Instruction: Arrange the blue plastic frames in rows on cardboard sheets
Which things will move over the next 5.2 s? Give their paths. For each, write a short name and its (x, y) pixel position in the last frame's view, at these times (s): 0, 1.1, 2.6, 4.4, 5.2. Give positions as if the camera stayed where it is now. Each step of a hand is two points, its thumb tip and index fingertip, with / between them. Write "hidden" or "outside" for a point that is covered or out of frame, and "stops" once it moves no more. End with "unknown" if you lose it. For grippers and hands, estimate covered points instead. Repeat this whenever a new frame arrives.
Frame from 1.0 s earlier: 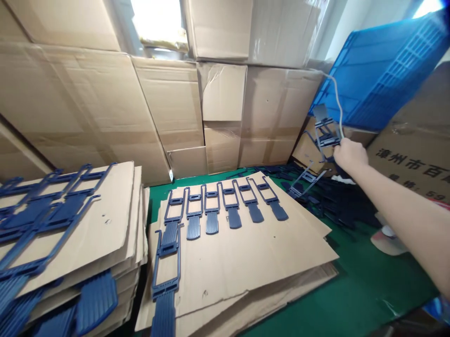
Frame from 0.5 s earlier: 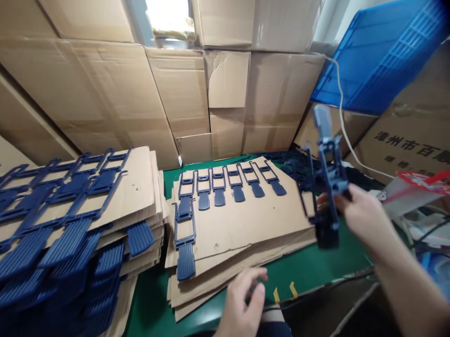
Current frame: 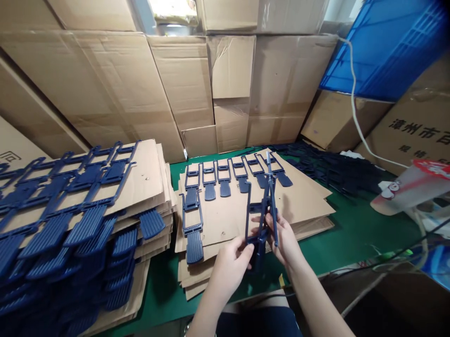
blue plastic frame: (253, 225) (224, 197) (214, 215) stops
blue plastic frame: (271, 197) (280, 186) (278, 188) (281, 190) (275, 206)
blue plastic frame: (263, 229) (269, 216) (264, 219) (263, 218) (249, 233)
left hand: (252, 241)/(255, 236) (228, 225)/(222, 208) (216, 236)/(212, 224) unknown
right hand: (264, 213)/(261, 215) (266, 207)/(263, 201) (267, 208)/(260, 204) (267, 209)/(260, 205) (271, 236)/(266, 239)

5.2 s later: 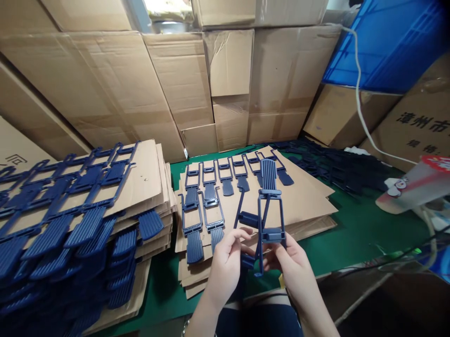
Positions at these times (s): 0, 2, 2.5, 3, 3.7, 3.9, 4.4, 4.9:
blue plastic frame: (271, 208) (262, 213) (234, 214) stops
blue plastic frame: (247, 234) (232, 262) (250, 272) (269, 282) (244, 238) (261, 222) (282, 211) (270, 213)
left hand: (240, 236)/(245, 236) (172, 289)/(216, 254) unknown
right hand: (269, 237)/(264, 240) (282, 238)/(286, 235) (250, 253)/(238, 242) (245, 256)/(234, 245) (256, 261)/(249, 256) (268, 242)/(266, 240) (288, 230)/(287, 222) (277, 234)/(269, 222)

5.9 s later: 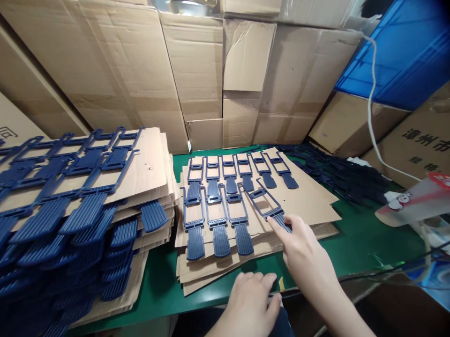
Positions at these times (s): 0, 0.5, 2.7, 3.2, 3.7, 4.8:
blue plastic frame: hidden hidden hidden (337, 123) hidden (272, 175)
blue plastic frame: hidden hidden hidden (342, 112) hidden (265, 138)
left hand: (276, 296)/(278, 282) (278, 306)/(279, 285) unknown
right hand: (293, 238)/(271, 218) (290, 229)/(270, 214) (309, 165)/(314, 164) (338, 138)/(336, 124) unknown

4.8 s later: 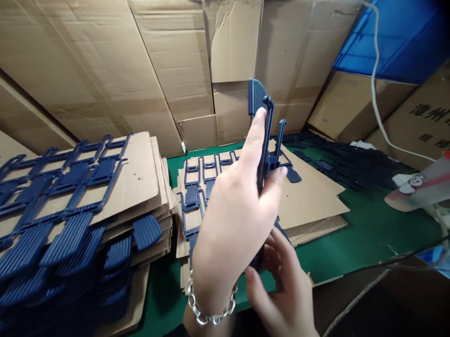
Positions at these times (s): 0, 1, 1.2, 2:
blue plastic frame: (273, 178) (293, 217) (292, 217) (287, 209)
blue plastic frame: (260, 136) (231, 159) (233, 158) (264, 164)
left hand: (283, 169)/(263, 114) (246, 154)/(242, 144) (245, 158)/(242, 144) (258, 183)/(271, 185)
right hand: (250, 269)/(268, 229) (305, 239)/(312, 224) (301, 239)/(309, 224) (296, 220)/(316, 200)

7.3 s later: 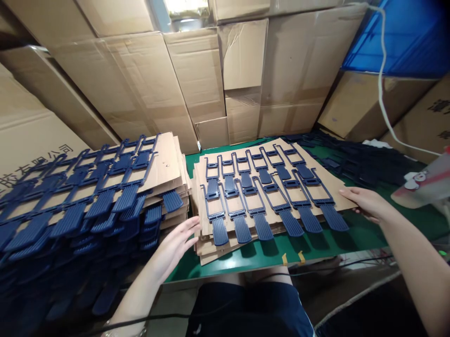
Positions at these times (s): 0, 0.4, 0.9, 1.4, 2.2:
blue plastic frame: (236, 206) (238, 208) (243, 207) (242, 206) (245, 200)
blue plastic frame: (256, 204) (258, 205) (263, 205) (262, 205) (265, 199)
blue plastic frame: (279, 201) (281, 203) (287, 205) (286, 203) (289, 196)
blue plastic frame: (298, 197) (301, 199) (307, 201) (306, 199) (309, 192)
blue plastic frame: (320, 195) (323, 197) (329, 199) (326, 198) (331, 189)
cardboard sheet: (269, 185) (270, 187) (276, 189) (276, 188) (278, 181)
left hand: (192, 229)/(197, 219) (194, 223)/(199, 215) (207, 219)/(210, 211) (212, 215)/(215, 206) (221, 209)/(220, 195)
right hand: (336, 191)/(336, 193) (341, 193)/(339, 193) (347, 201)/(345, 194) (343, 199)/(344, 193) (349, 189)/(347, 181)

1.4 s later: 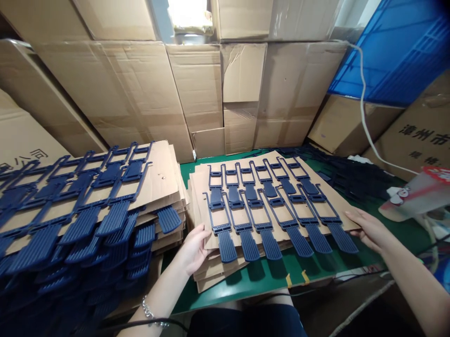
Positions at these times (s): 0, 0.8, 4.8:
blue plastic frame: (285, 216) (290, 209) (64, 201)
blue plastic frame: (306, 213) (309, 205) (103, 189)
blue plastic frame: (327, 213) (332, 203) (123, 183)
cardboard sheet: (274, 200) (277, 193) (101, 178)
left hand: (213, 233)/(215, 222) (223, 226)/(220, 210) unknown
right hand: (341, 213)/(341, 207) (347, 203)/(344, 196) unknown

